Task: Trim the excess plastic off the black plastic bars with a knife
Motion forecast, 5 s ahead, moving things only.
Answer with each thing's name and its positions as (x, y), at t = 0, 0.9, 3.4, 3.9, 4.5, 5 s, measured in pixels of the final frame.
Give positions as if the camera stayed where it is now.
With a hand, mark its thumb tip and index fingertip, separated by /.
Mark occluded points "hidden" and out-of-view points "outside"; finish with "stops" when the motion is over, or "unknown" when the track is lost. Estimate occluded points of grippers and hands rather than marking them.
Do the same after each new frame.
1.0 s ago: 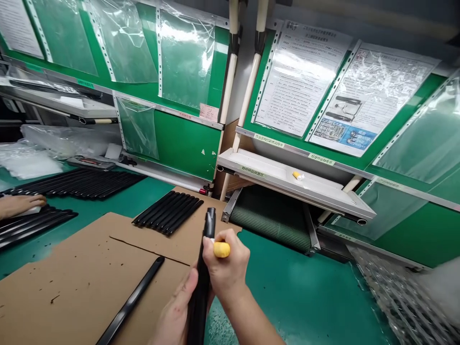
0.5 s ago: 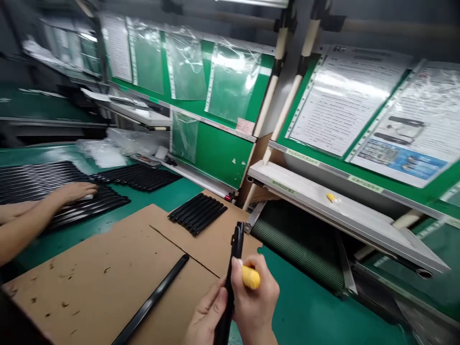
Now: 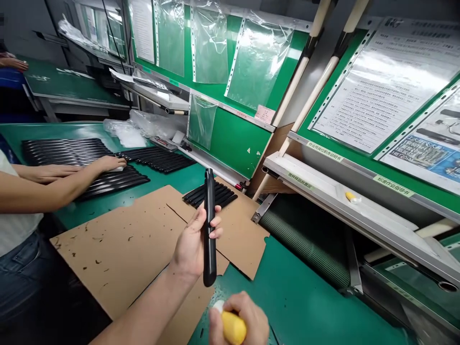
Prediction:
black plastic bar: (209, 227) (211, 226) (217, 236) (227, 247) (214, 285) (217, 287)
yellow-handled trimming knife: (248, 270) (222, 290) hidden hidden (255, 278) (229, 261)
left hand: (208, 211)/(212, 207) (210, 214)/(212, 209) (215, 215)/(219, 212) (227, 230)/(229, 226) (221, 262)/(224, 262) (223, 264)/(227, 266)

